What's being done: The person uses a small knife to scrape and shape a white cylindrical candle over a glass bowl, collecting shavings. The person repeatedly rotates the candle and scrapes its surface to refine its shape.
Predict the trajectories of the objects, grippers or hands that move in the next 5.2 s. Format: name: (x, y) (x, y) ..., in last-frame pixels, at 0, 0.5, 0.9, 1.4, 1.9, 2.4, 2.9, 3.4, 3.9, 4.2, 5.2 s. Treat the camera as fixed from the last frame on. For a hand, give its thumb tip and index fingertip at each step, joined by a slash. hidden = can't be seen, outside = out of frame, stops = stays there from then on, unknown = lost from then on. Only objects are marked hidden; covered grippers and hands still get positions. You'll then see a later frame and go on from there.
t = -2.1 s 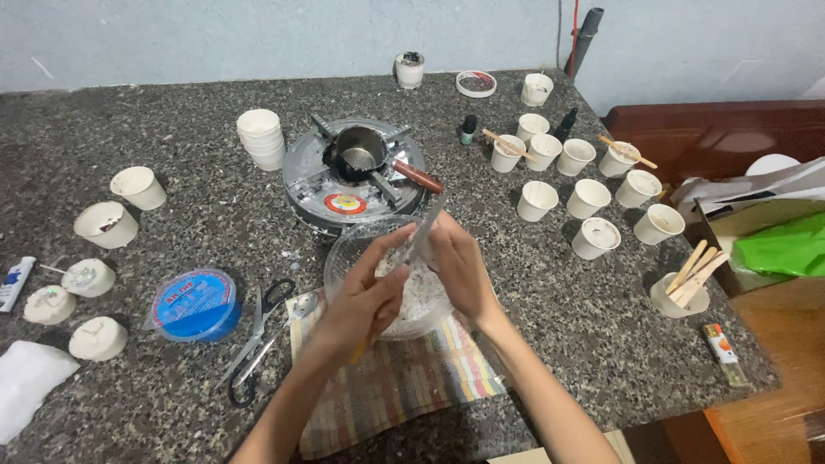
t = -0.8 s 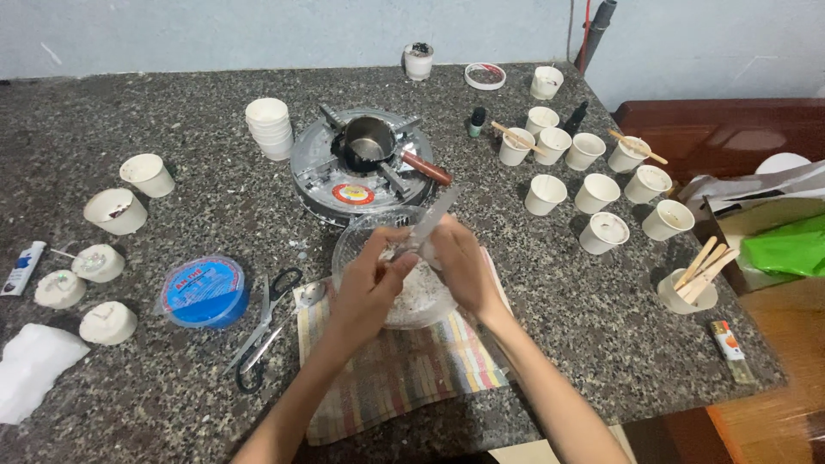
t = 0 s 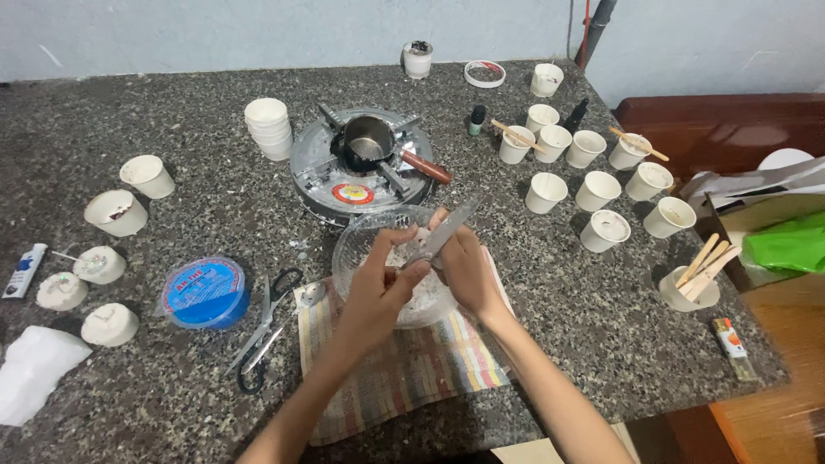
small knife: (431, 245) (435, 248) (433, 242) (420, 238) (437, 248) (414, 231) (436, 256) (446, 266) (442, 259) stops
left hand: (423, 264)/(421, 236) (427, 264)/(426, 227) (420, 263)/(425, 232) (415, 258)/(415, 244) (427, 266)/(426, 230) (411, 252)/(415, 245) (428, 269)/(421, 224) (437, 283)/(420, 222) (435, 276)/(423, 222) (425, 276)/(420, 225) (431, 275)/(421, 219)
right hand: (429, 220)/(421, 244) (431, 226)/(420, 262) (428, 213)/(427, 249) (419, 225)/(414, 245) (425, 219)/(421, 245) (418, 224)/(414, 249) (432, 212)/(436, 260) (436, 212)/(429, 256) (430, 214)/(422, 254) (427, 215)/(429, 260) (433, 212)/(423, 252)

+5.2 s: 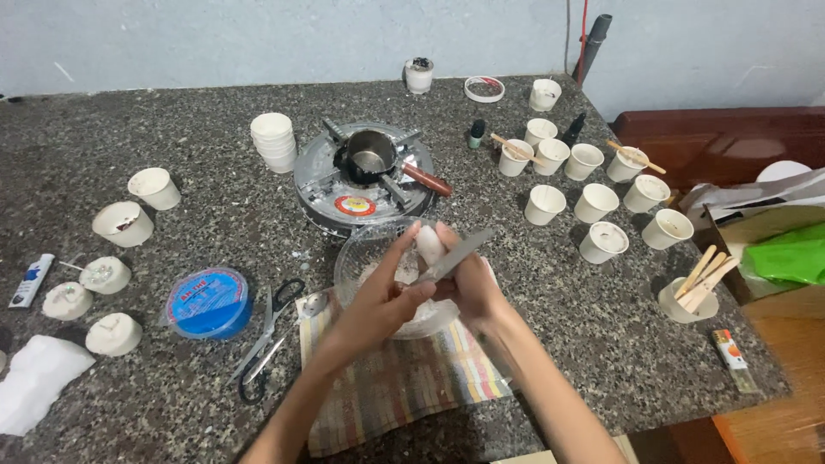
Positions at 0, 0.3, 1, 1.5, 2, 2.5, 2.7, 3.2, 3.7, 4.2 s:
small knife: (442, 267) (442, 273) (438, 269) (414, 246) (433, 268) (429, 255) (418, 245) (436, 264) (434, 257) (420, 247)
white cylindrical candle: (431, 246) (431, 249) (425, 249) (426, 264) (430, 248) (431, 258) (431, 261) (427, 244) (425, 247) (429, 256)
left hand: (430, 281)/(422, 227) (429, 289)/(417, 231) (425, 287)/(416, 230) (404, 262)/(413, 239) (421, 281)/(421, 230) (415, 273)/(421, 242) (411, 266)/(417, 242) (424, 283)/(419, 226) (420, 273)/(423, 235) (414, 264)/(418, 235)
right hand: (433, 221)/(423, 259) (429, 222)/(431, 266) (421, 221)/(415, 260) (421, 233)/(417, 268) (429, 225)/(428, 267) (424, 233)/(424, 267) (423, 220)/(421, 260) (430, 223)/(425, 259) (423, 232)/(429, 244) (436, 214)/(422, 240)

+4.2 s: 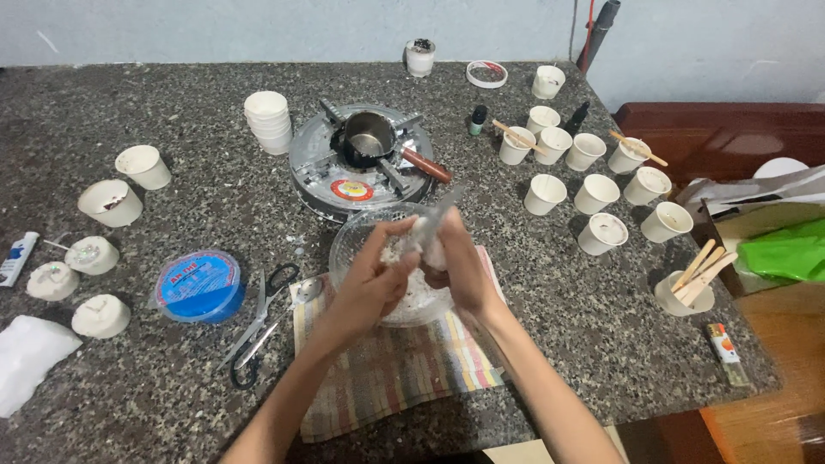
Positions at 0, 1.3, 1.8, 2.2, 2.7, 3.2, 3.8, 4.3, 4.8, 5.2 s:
small knife: (421, 237) (436, 251) (428, 246) (417, 233) (439, 257) (430, 245) (429, 247) (436, 262) stops
left hand: (415, 255)/(419, 225) (427, 268)/(427, 222) (418, 263)/(424, 237) (410, 248)/(415, 240) (430, 270)/(425, 217) (419, 261)/(420, 230) (424, 263)/(420, 212) (430, 275)/(416, 216) stops
right hand: (439, 204)/(423, 230) (438, 206)/(432, 236) (435, 215)/(432, 222) (426, 216)/(419, 226) (440, 210)/(438, 232) (427, 219)/(423, 224) (437, 218)/(429, 245) (437, 200)/(416, 262) (445, 203)/(423, 254) (436, 197)/(420, 248)

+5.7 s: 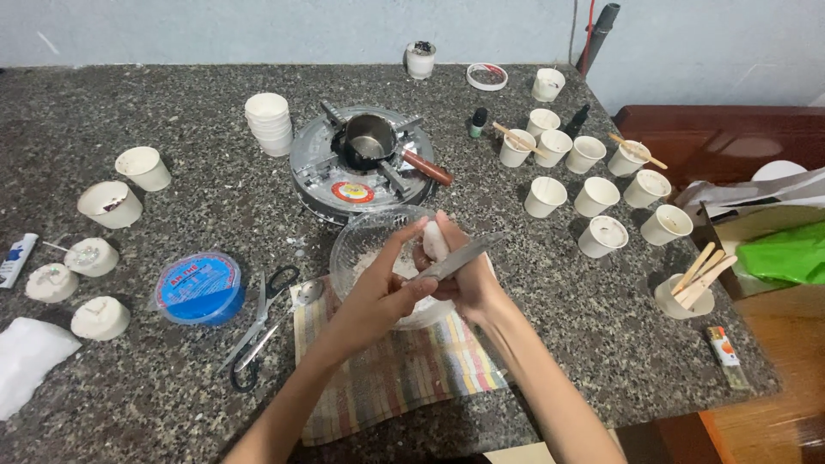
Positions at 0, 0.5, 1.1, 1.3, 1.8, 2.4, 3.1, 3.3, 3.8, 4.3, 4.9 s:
small knife: (445, 267) (441, 263) (441, 263) (440, 262) (440, 258) (444, 262) (421, 236) (422, 238) (435, 258) (440, 258) (419, 242)
white cylindrical candle: (436, 241) (436, 239) (437, 239) (437, 240) (438, 241) (439, 236) (434, 251) (434, 252) (437, 247) (436, 243) (435, 262)
left hand: (432, 281)/(424, 223) (432, 279)/(428, 228) (428, 278)/(429, 225) (427, 275)/(428, 224) (426, 270)/(432, 237) (435, 274)/(427, 216) (414, 256)/(419, 235) (411, 254)/(424, 230) (422, 273)/(434, 238) (426, 277)/(431, 232) (411, 261)/(420, 244)
right hand: (437, 210)/(427, 253) (440, 210)/(427, 248) (440, 209)/(425, 252) (441, 210)/(425, 256) (435, 216)/(423, 240) (440, 206)/(418, 246) (433, 219)/(416, 231) (430, 228)/(412, 211) (428, 218)/(425, 250) (432, 220)/(418, 242) (424, 224)/(428, 254)

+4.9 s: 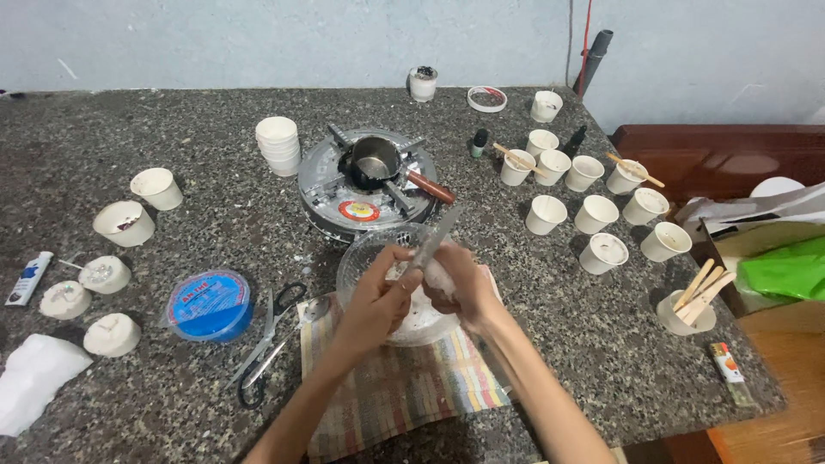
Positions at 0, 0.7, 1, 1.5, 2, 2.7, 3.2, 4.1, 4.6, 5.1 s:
small knife: (423, 255) (442, 278) (447, 279) (428, 255) (456, 285) (446, 271) (442, 267) (448, 273) (443, 272) (427, 252)
white cylindrical candle: (438, 275) (442, 260) (442, 256) (441, 269) (447, 258) (440, 255) (439, 257) (446, 254) (443, 259) (440, 272)
left hand: (415, 273)/(424, 257) (434, 290)/(433, 249) (440, 294)/(433, 245) (426, 273)/(429, 254) (450, 303)/(433, 242) (438, 286)/(435, 244) (430, 280)/(438, 250) (441, 285)/(442, 244) (434, 283)/(437, 257) (419, 270)/(424, 259)
right hand: (428, 237)/(432, 266) (437, 226)/(430, 265) (442, 228)/(428, 255) (436, 238)/(429, 255) (451, 224)/(439, 252) (444, 229)/(423, 244) (440, 223)/(433, 259) (451, 226)/(432, 242) (440, 230)/(434, 262) (431, 242)/(425, 257)

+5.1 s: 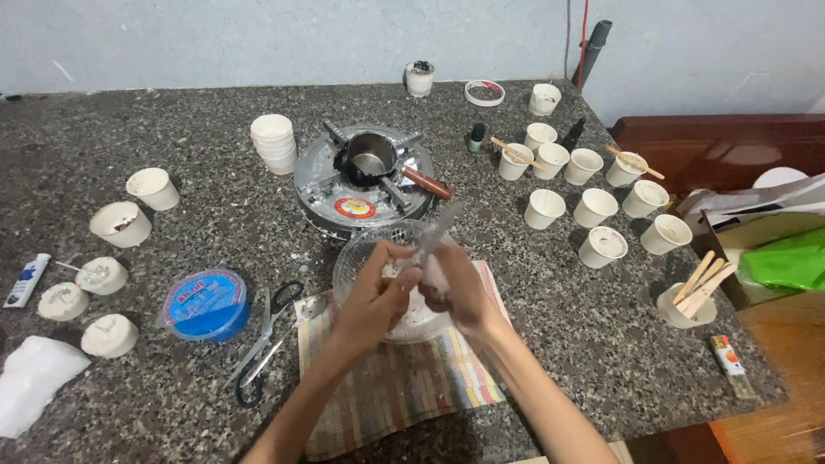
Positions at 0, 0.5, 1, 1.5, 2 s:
small knife: (423, 251) (437, 268) (446, 280) (439, 265) (446, 279)
white cylindrical candle: (436, 271) (438, 256) stops
left hand: (414, 270)/(419, 258) (426, 283)/(432, 245) (439, 295)/(431, 239) (427, 277)/(434, 247) (441, 295)/(432, 236)
right hand: (426, 241)/(420, 256) (429, 234)/(429, 261) (444, 220)/(434, 253) (437, 218)/(426, 256) (452, 219)/(432, 249)

